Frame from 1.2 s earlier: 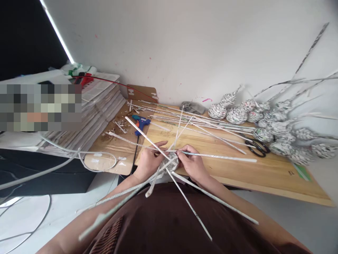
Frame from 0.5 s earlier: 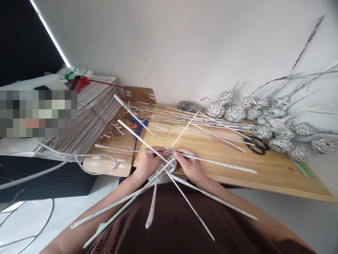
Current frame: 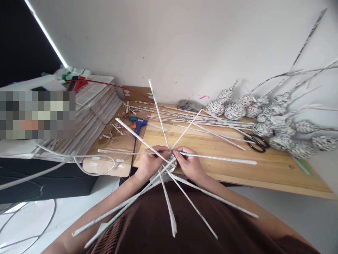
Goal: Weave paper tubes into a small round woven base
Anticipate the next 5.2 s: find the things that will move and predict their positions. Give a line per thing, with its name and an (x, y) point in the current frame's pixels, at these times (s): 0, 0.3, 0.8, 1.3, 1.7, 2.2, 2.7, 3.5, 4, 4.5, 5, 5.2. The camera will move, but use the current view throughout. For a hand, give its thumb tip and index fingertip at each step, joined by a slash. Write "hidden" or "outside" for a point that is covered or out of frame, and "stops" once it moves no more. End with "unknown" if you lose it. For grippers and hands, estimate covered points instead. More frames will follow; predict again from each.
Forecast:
left hand: (170, 153)/(169, 152) (170, 151)/(169, 152) (173, 156)/(169, 154) (168, 149)/(167, 151) (167, 147)/(165, 147) (164, 149)/(163, 149) (163, 150)/(164, 149) (164, 149)/(166, 148) (167, 149)/(167, 146) (169, 149)/(167, 144) (171, 150)/(169, 149) (167, 146)/(165, 146)
right hand: (173, 151)/(172, 155) (174, 151)/(173, 155) (175, 150)/(175, 156) (175, 148)/(174, 152) (170, 152)/(168, 148) (181, 136)/(182, 137) (218, 104)/(221, 97) (172, 149)/(174, 152) (174, 150)/(176, 152) (172, 150)/(171, 151) stops

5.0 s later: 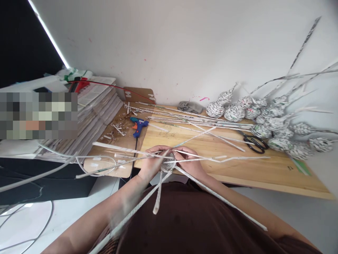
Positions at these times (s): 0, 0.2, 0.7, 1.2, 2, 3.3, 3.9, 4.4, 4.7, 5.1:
left hand: (172, 151)/(171, 150) (168, 147)/(167, 147) (170, 145)/(168, 145) (169, 146)/(164, 143) (167, 155)/(165, 150) (168, 152)/(167, 150) (164, 148)/(163, 148) stops
right hand: (174, 151)/(171, 153) (172, 152)/(172, 152) (174, 148)/(174, 152) (171, 148)/(168, 146) (169, 150)/(169, 153) (171, 150)/(170, 153) (171, 154)/(167, 154) (173, 136)/(175, 135) (169, 147)/(170, 142) (174, 152)/(175, 153)

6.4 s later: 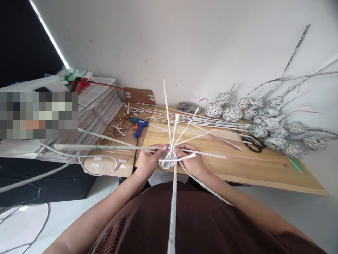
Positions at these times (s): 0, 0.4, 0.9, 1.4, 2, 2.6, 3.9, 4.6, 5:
left hand: (167, 147)/(168, 145) (167, 149)/(167, 148) (169, 150)/(170, 147) (165, 147)/(166, 148) (167, 150)/(167, 152) (158, 157)/(162, 148) (164, 151)/(164, 152) (167, 154)/(164, 153) (167, 151)/(164, 151)

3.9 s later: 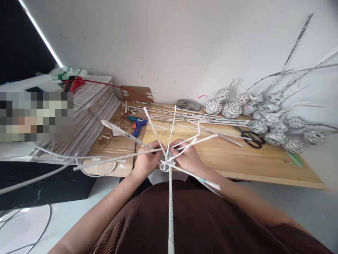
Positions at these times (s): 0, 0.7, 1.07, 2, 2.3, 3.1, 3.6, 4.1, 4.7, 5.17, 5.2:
left hand: (163, 149)/(164, 151) (166, 152)/(163, 152) (167, 150)/(164, 149) (165, 151)/(166, 151) (165, 149)/(166, 146) (168, 149)/(168, 148) (162, 146)/(163, 146) (163, 147)/(165, 146) (165, 148)/(166, 146) (170, 169)/(167, 140) (168, 169)/(167, 141)
right hand: (170, 149)/(170, 150) (170, 149)/(170, 149) (173, 142)/(173, 145) (169, 147)/(169, 144) (170, 147)/(167, 143) (173, 147)/(174, 147) (191, 138)/(192, 136) (172, 146)/(171, 146) (170, 146)/(171, 147) (172, 148)/(172, 149) (172, 148)/(172, 149)

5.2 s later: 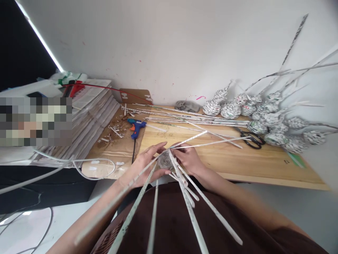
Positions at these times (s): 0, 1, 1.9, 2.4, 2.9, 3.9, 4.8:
left hand: (166, 171)/(165, 142) (164, 153)/(165, 151) (165, 153)/(168, 152) (165, 151)/(164, 152) (166, 154)/(166, 152) (165, 155)/(166, 153) unknown
right hand: (170, 150)/(170, 150) (169, 151)/(170, 152) (168, 153)/(168, 154) (171, 151)/(171, 152) (172, 153)/(173, 155) (171, 158)/(166, 153) (177, 145)/(178, 145)

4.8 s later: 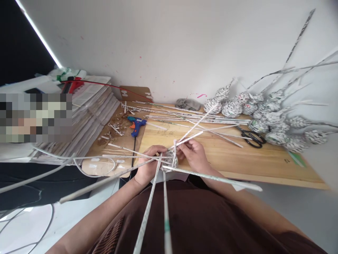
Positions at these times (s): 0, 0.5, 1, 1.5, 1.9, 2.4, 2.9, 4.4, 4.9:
right hand: (177, 144)/(178, 144) (170, 153)/(171, 148) (170, 154)/(172, 152) (172, 156)/(171, 158) (174, 157)/(174, 159) (185, 151)/(187, 152) (175, 161)/(169, 157) (171, 155)/(168, 155) (174, 156)/(169, 157)

